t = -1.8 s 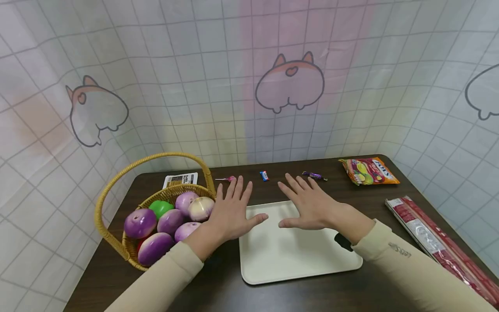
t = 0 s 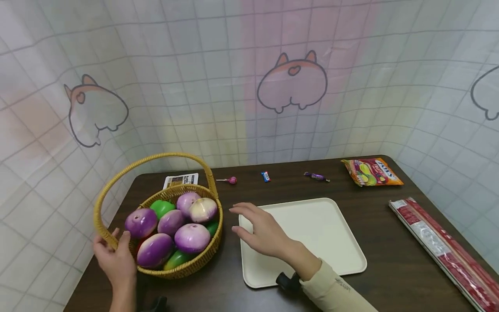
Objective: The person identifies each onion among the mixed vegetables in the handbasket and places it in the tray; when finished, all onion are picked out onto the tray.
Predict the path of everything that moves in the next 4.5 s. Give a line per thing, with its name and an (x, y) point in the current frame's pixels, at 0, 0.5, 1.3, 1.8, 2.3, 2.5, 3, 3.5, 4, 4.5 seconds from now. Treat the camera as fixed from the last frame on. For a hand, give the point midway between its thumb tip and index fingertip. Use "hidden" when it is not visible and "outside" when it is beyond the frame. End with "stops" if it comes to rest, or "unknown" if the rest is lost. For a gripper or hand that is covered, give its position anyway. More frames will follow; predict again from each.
purple onion: (193, 238) (193, 238) (194, 238) (199, 234) (219, 225) (222, 226) (232, 229) (253, 207) (271, 201) (273, 213)
left hand: (124, 224) (136, 230) stops
right hand: (231, 218) (208, 215) (193, 237) (198, 233) (217, 226) (220, 224) (229, 227) (249, 206) (266, 200) (269, 210)

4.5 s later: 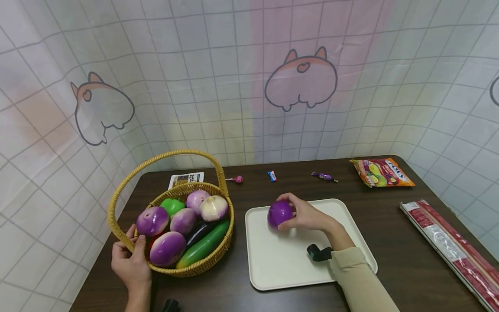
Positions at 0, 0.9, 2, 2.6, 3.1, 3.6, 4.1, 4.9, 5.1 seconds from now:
purple onion: (281, 214) (265, 219) stops
white and purple onion: (168, 249) (168, 249) (168, 249) (168, 249) (165, 253) (168, 256) (172, 257) (202, 251) (213, 247)
right hand: (276, 211) (264, 217) (257, 199) (199, 229) (170, 244) (163, 252) (169, 252) (198, 245) (209, 243)

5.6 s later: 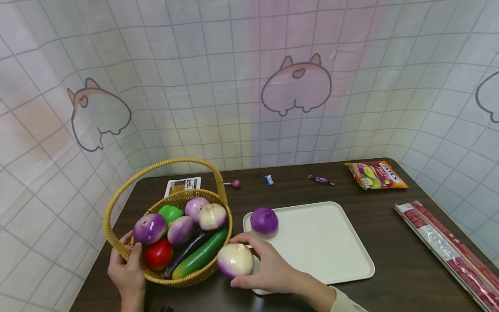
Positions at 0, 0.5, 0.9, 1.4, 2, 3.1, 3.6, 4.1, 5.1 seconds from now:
white and purple onion: (235, 261) (264, 247) (281, 232) (296, 220) (298, 217) stops
right hand: (232, 257) (258, 245) (273, 231) (288, 216) (292, 212) (294, 215) (294, 215) (298, 209) (229, 208)

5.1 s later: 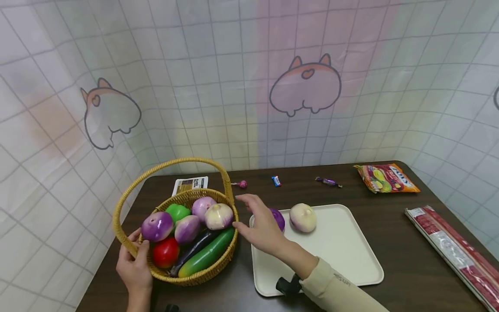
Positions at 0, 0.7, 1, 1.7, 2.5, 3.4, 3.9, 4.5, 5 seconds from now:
white and purple onion: (218, 217) (218, 217) (217, 218) (217, 226) (256, 230) (316, 217) (334, 209) (339, 214) (333, 217)
right hand: (235, 208) (218, 212) (215, 214) (213, 222) (250, 227) (309, 212) (330, 207) (335, 210) (333, 213)

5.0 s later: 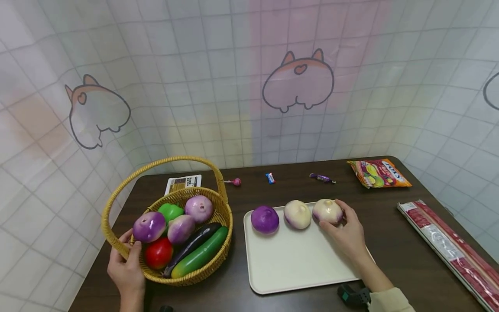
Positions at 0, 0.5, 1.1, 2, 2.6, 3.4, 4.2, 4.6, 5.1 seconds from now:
white and purple onion: (181, 229) (181, 229) (181, 229) (181, 229) (181, 229) (181, 229) (181, 230) (180, 238) (181, 241)
right hand: (327, 209) (328, 209) (334, 203) (264, 203) (207, 223) (187, 214) (178, 224) (178, 230) (175, 237)

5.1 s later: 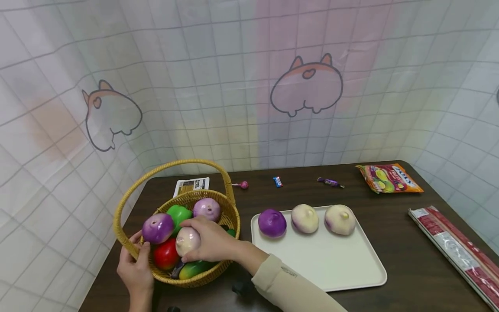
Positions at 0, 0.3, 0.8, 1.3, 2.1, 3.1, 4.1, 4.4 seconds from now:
white and purple onion: (189, 242) (198, 241) (216, 240) (239, 241) (281, 259) (282, 254) (275, 259) (274, 259)
right hand: (183, 238) (190, 235) (210, 233) (234, 235) (276, 253) (278, 250) (272, 255) (272, 254)

